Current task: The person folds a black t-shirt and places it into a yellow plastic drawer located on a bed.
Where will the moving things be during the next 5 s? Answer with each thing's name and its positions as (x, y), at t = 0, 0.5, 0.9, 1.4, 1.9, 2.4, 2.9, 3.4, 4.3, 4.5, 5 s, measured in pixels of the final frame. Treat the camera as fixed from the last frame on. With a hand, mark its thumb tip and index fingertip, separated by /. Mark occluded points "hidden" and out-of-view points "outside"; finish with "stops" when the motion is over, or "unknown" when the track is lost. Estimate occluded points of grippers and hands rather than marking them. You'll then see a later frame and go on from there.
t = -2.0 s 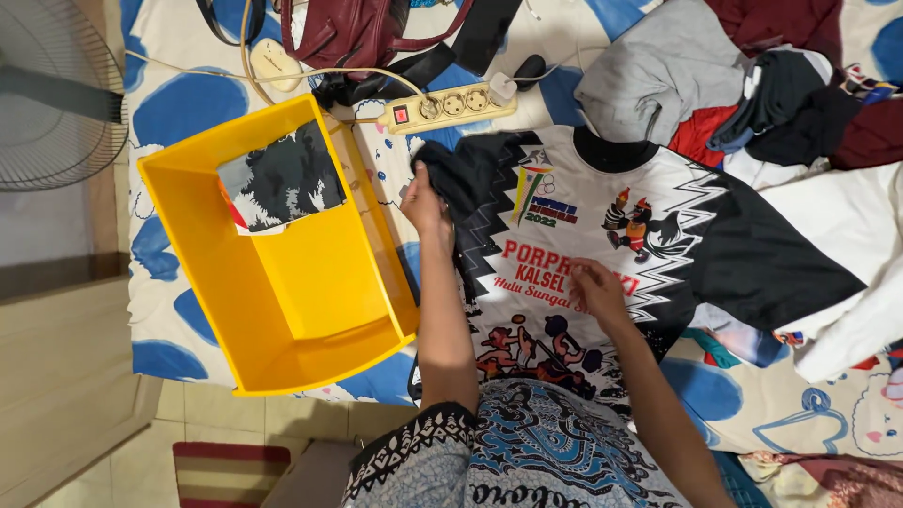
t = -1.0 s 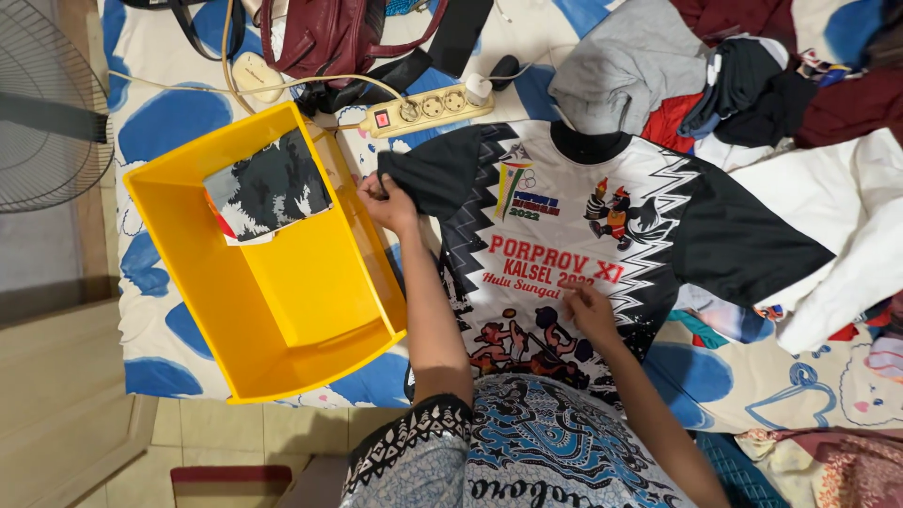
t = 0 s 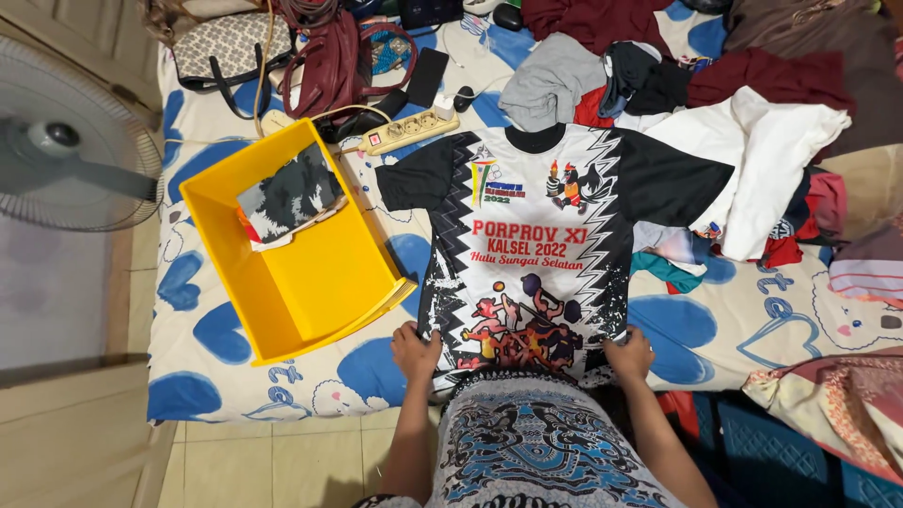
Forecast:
left hand: (435, 332)/(415, 324) (449, 357)/(435, 352) (444, 365)/(443, 364) (418, 363)/(419, 353) (430, 380)/(425, 374) (439, 333)/(433, 339) (437, 330)/(430, 332) (428, 320)/(424, 325) (507, 351)/(505, 317) (508, 351)/(504, 318) (538, 324)/(523, 281)
right hand: (605, 337)/(632, 320) (589, 365)/(605, 361) (597, 378)/(601, 367) (639, 356)/(635, 350) (622, 389)/(632, 388) (623, 331)/(625, 333) (621, 328)/(627, 326) (638, 325)/(651, 318) (563, 346)/(564, 315) (567, 347)/(565, 317) (651, 256)/(656, 242)

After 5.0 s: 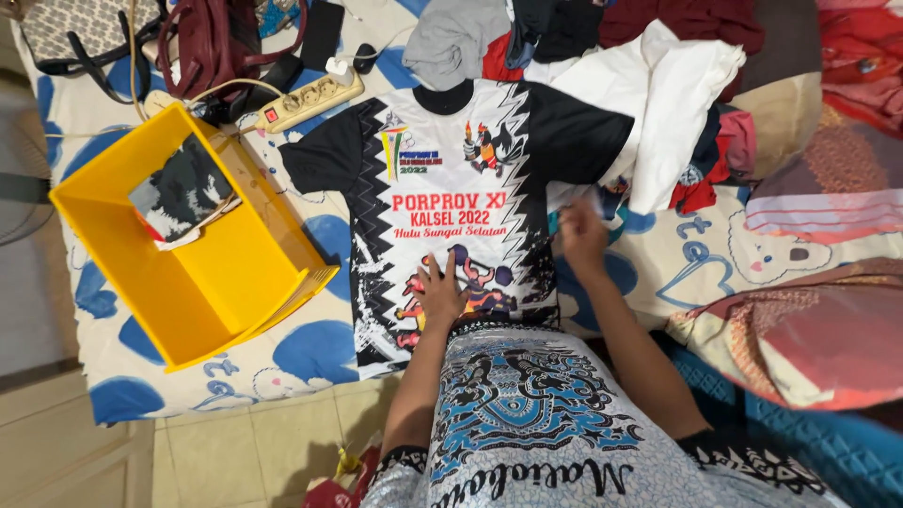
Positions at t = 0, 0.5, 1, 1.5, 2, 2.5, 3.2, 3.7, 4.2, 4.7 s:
left hand: (470, 294)/(452, 254) (475, 293)/(454, 252) (481, 293)/(460, 253) (479, 294)/(459, 255) (479, 294)/(458, 255) (411, 256)/(404, 250) (319, 194)/(329, 208) (306, 179)/(305, 180) (369, 163)/(355, 153) (395, 203)/(389, 195)
right hand: (568, 216)/(572, 201) (593, 163)/(613, 161) (586, 150)/(596, 142) (504, 155)/(529, 115) (509, 237)/(507, 223) (489, 287)/(482, 265) (488, 286)/(484, 270) (492, 278)/(491, 276) (490, 276)/(490, 274) (485, 272)/(486, 270)

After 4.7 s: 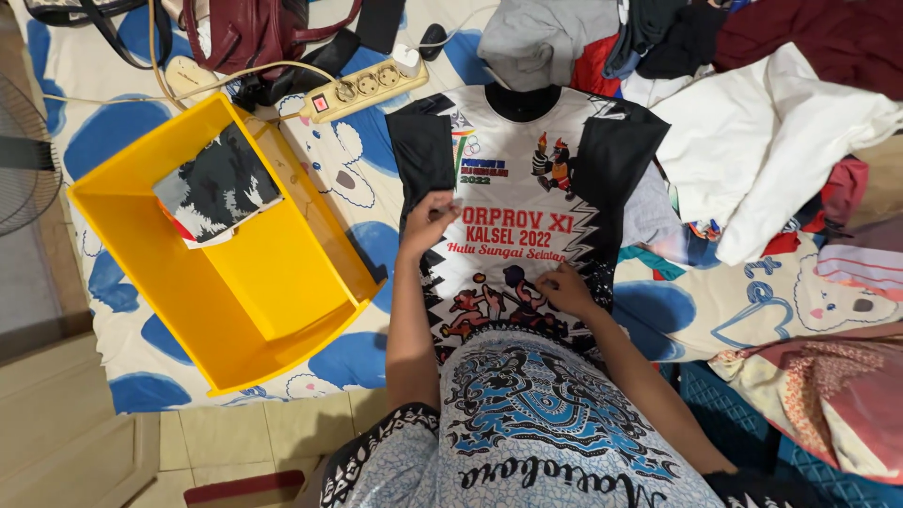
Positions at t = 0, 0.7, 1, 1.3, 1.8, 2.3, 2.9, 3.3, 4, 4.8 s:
black and white printed t-shirt: (508, 234) (510, 243) (508, 246) (511, 243) (513, 246) (511, 251) (514, 253) (514, 265) (514, 270) (515, 273)
left hand: (457, 210)/(450, 198) (429, 288)/(419, 279) (413, 324)/(390, 311) (420, 342)/(402, 335) (433, 372)/(427, 366) (428, 339)/(427, 327) (413, 350)/(412, 337) (474, 333)/(474, 318) (522, 353)/(523, 339) (527, 366)/(522, 353)
right hand: (540, 288)/(540, 285) (552, 300)/(554, 288) (591, 311)/(611, 293) (597, 333)/(615, 318) (585, 352)/(598, 353) (592, 311)/(597, 313) (603, 353)/(615, 334) (544, 332)/(541, 322) (530, 345)/(528, 334) (529, 349)/(523, 335)

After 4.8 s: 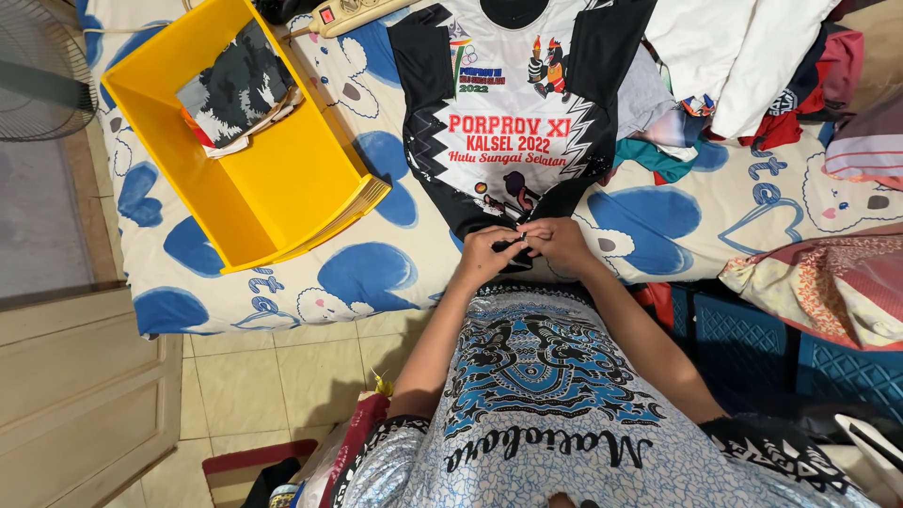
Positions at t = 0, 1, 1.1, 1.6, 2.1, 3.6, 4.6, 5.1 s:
black and white printed t-shirt: (508, 145) (521, 146) (529, 144) (549, 144) (550, 138) (525, 97) (454, 122) (467, 120)
left hand: (525, 243)/(520, 232) (528, 251)/(503, 238) (533, 254)/(511, 242) (539, 268)/(527, 261) (542, 289)/(520, 275) (492, 261)/(489, 262) (428, 287)/(426, 286) (441, 272)/(436, 266)
right hand: (527, 238)/(520, 229) (547, 240)/(543, 229) (553, 235)/(551, 224) (574, 227)/(569, 219) (568, 238)/(559, 230) outside (447, 29)/(441, 17) (538, 230)/(535, 229)

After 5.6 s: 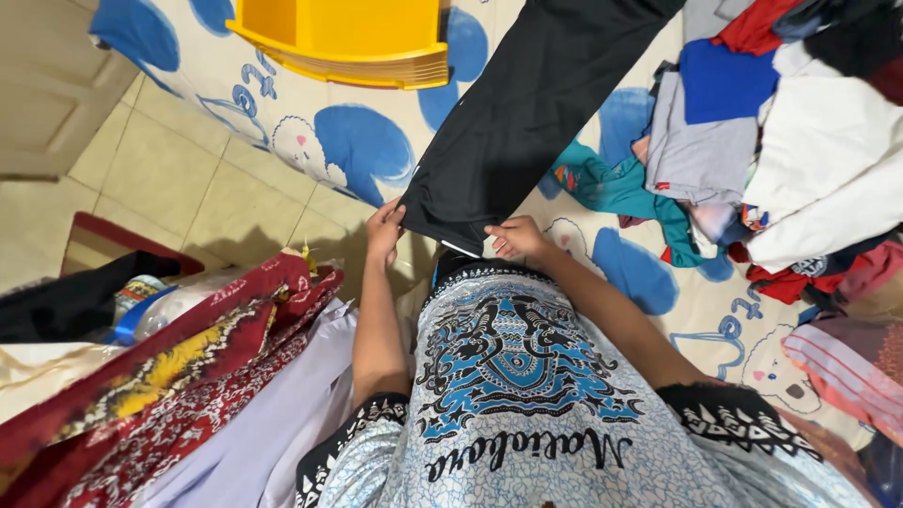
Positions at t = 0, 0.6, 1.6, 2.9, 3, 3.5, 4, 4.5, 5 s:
black and white printed t-shirt: (529, 102) (533, 112) (529, 100) (557, 79) (558, 80) (558, 81) (557, 61) (577, 63) (539, 108)
left hand: (405, 204)/(406, 198) (390, 198)/(386, 214) (417, 198)/(412, 197) (448, 172)/(449, 169) (447, 173)/(437, 166) (432, 162)/(436, 154) (415, 166)/(429, 142) (432, 135)/(434, 138) (414, 182)/(418, 188)
right hand: (487, 227)/(494, 238) (489, 239)/(493, 244) (471, 253)/(481, 251) (512, 226)/(518, 207) (519, 231)/(522, 209) (548, 234)/(549, 214) (558, 216)/(564, 197) (598, 227)/(605, 212) (517, 252)/(520, 250)

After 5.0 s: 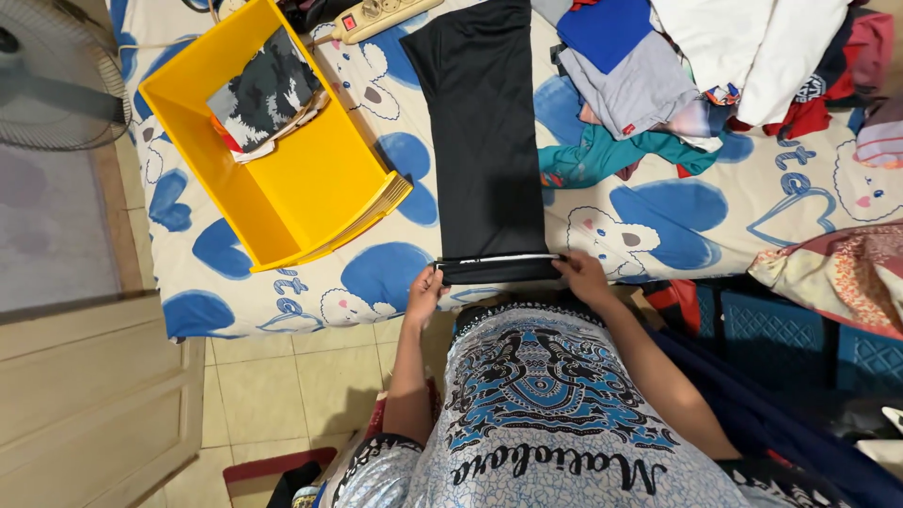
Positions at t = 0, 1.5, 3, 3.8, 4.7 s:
left hand: (439, 271)/(445, 273) (437, 217)/(432, 218) (438, 196)/(426, 213) (444, 214)/(433, 220) (451, 235)/(448, 243)
right hand: (556, 263)/(557, 259) (544, 209)/(543, 212) (536, 191)/(536, 199) (522, 205)/(535, 223) (527, 234)/(535, 242)

